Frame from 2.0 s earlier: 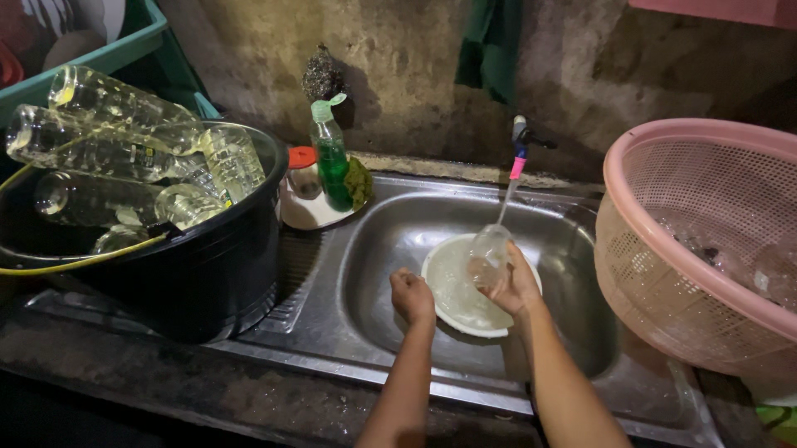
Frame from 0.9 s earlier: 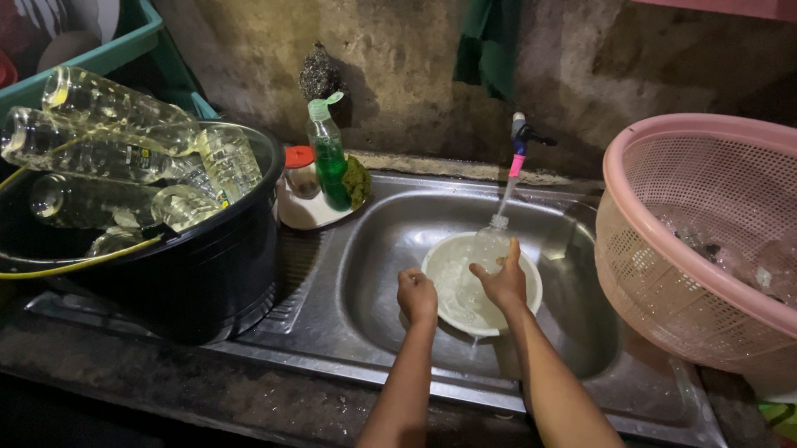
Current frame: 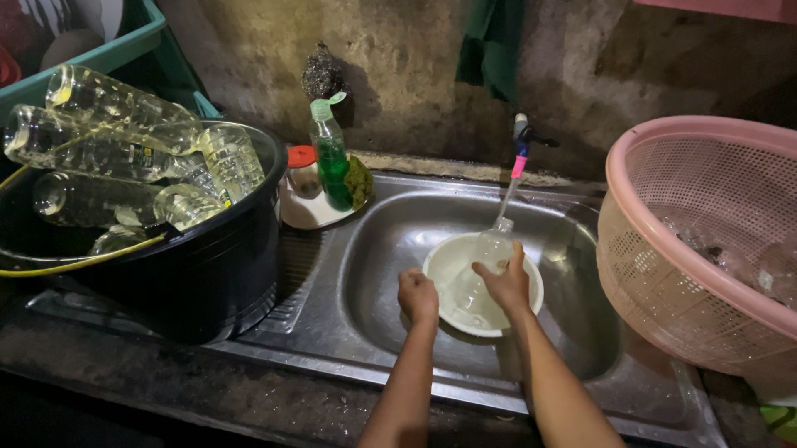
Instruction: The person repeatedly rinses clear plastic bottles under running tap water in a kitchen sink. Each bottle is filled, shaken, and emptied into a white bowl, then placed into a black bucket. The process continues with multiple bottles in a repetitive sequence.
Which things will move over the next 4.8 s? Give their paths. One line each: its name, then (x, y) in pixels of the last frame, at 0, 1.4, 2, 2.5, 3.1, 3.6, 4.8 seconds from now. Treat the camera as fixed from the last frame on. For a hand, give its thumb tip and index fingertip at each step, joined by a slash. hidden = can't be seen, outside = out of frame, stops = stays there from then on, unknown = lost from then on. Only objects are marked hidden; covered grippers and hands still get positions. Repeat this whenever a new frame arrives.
clear plastic bottle: (486, 263) (487, 255) (505, 241) outside (732, 284) hidden hidden
black bucket with yellow handle: (149, 236) (149, 236) (149, 236) (149, 236) (149, 236) (140, 272) (207, 247)
left hand: (417, 275)/(417, 271) (418, 275)/(416, 271) (482, 258)/(479, 234) (792, 265)/(760, 206) (683, 269)/(663, 219) (270, 233)/(253, 212) (188, 232)/(184, 206)
right hand: (474, 266)/(517, 241) (502, 241)/(476, 243) (508, 245)/(512, 232) outside (712, 237)/(753, 199) (317, 239)/(318, 207) (263, 192)/(270, 169)

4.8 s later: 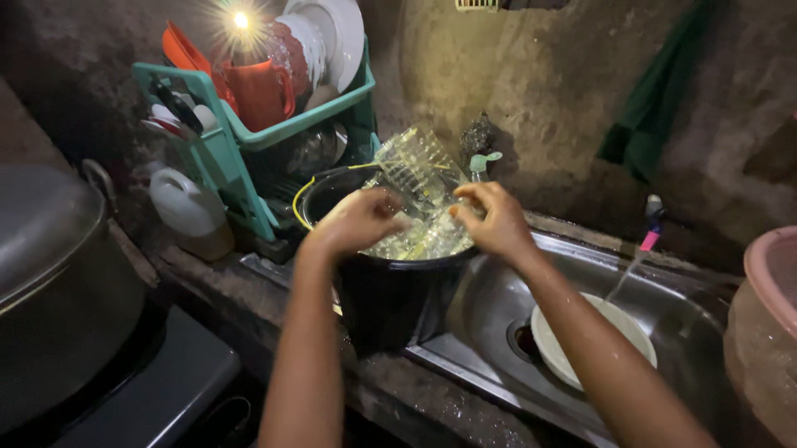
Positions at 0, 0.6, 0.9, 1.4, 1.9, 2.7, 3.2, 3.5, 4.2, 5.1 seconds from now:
clear plastic bottle: (421, 164) (420, 158) (473, 138) (608, 283) (615, 334) (609, 327) (609, 322) stops
left hand: (406, 228)/(398, 210) (447, 169)/(421, 173) (448, 132)/(435, 140) (574, 277)/(555, 255) (569, 321)/(557, 313) (611, 376)/(578, 328) (604, 371)/(578, 321) (589, 362)/(578, 313) stops
right hand: (455, 211)/(460, 195) (454, 194)/(466, 164) (497, 177)/(514, 140) (676, 290)/(665, 290) (670, 326)/(672, 325) (590, 329)/(631, 313) (587, 332)/(629, 309) (587, 328)/(633, 312) (586, 332)/(623, 322) (589, 330)/(626, 321)

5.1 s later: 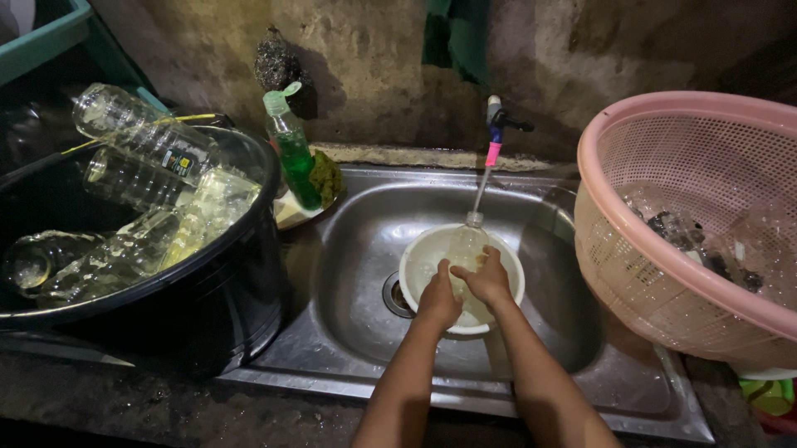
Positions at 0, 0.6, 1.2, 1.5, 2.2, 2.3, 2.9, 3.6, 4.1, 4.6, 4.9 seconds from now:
clear plastic bottle: (467, 254) (467, 253) (469, 248) (471, 245) (468, 239) (468, 238) (475, 236) (462, 246) (449, 243) (493, 221) (491, 220)
left hand: (461, 300)/(443, 259) (460, 301)/(444, 258) (469, 301)/(441, 257) (451, 273)/(440, 246) (399, 242)/(407, 247) (398, 243)/(407, 247) (391, 245)/(401, 249) (392, 241)/(406, 243) (387, 240)/(399, 233) (368, 239)/(393, 228) (373, 238)/(395, 228)
right hand: (453, 271)/(487, 247) (452, 271)/(488, 246) (452, 263)/(493, 237) (461, 241)/(515, 209) (489, 239)/(475, 232) (490, 239)/(477, 231) (492, 241)/(481, 234) (506, 234)/(499, 230) (501, 230)/(500, 222) (490, 241)/(479, 237) (489, 241)/(477, 237)

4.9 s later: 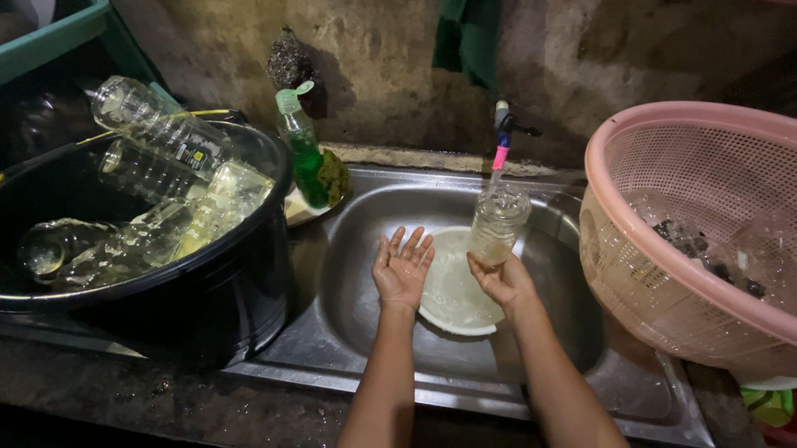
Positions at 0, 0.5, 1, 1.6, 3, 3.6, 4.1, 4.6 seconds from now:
clear plastic bottle: (498, 224) (473, 265) (470, 249) (474, 256) stops
left hand: (382, 237)/(403, 229) (445, 249)/(450, 245) (461, 272)/(450, 251) (473, 295)/(454, 257) (475, 293)/(454, 251) stops
right hand: (495, 244)/(484, 240) (521, 230)/(517, 239) (467, 259)/(502, 232) (471, 282)/(487, 252) stops

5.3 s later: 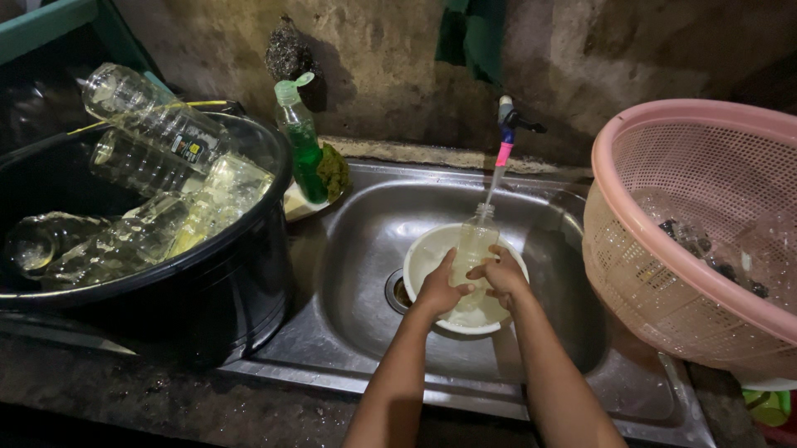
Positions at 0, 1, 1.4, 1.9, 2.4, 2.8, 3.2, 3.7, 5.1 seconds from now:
clear plastic bottle: (477, 250) (475, 266) (475, 257) (478, 271) (460, 255) (469, 232) (463, 223) (461, 220) hidden
left hand: (473, 290)/(451, 247) (450, 288)/(459, 254) (396, 239)/(402, 235) (402, 241)/(408, 240) (415, 242)/(416, 234) (475, 272)/(462, 236) (468, 262)/(458, 231) (468, 258)/(458, 226) (418, 309)/(417, 291)
right hand: (473, 276)/(490, 247) (497, 233)/(514, 220) (505, 237)/(488, 238) (501, 236)/(488, 239) (505, 240)/(485, 240) (483, 244)/(464, 240) (479, 245)/(463, 245) (484, 239)/(463, 244) (515, 256)/(523, 235)

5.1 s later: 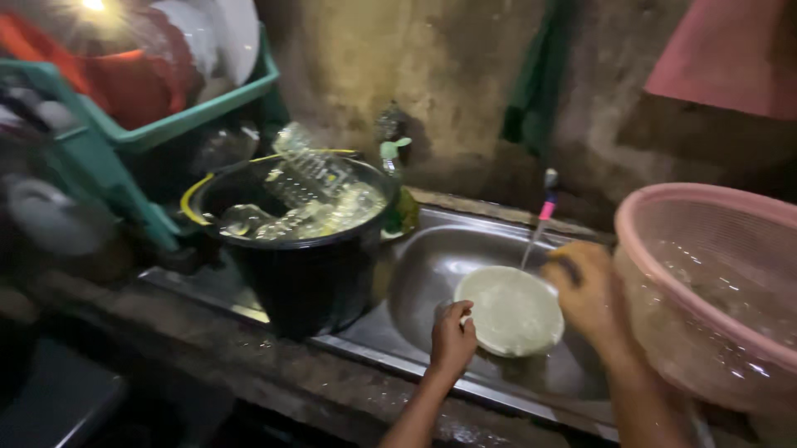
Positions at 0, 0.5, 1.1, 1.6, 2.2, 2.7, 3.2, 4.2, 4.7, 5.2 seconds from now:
clear plastic bottle: (342, 208) (342, 208) (345, 218) (352, 195) (460, 278) (453, 286) (457, 292) (519, 291) stops
left hand: (470, 320)/(470, 305) (337, 227)/(316, 216) (340, 231)/(326, 228) (325, 206)/(314, 189) (472, 285)/(455, 281) (464, 290)/(452, 285) (451, 285)/(452, 290) (498, 308)/(487, 298) (497, 301)/(504, 307) (501, 301)/(505, 308)
right hand: (552, 269)/(557, 255) (350, 195)/(370, 194) (342, 219)/(365, 202) (382, 163)/(394, 154) (490, 292)/(484, 289) (523, 307)/(518, 312) (515, 293)/(504, 296) (505, 298)/(529, 299) (500, 303)/(532, 296) (501, 302)/(534, 294)

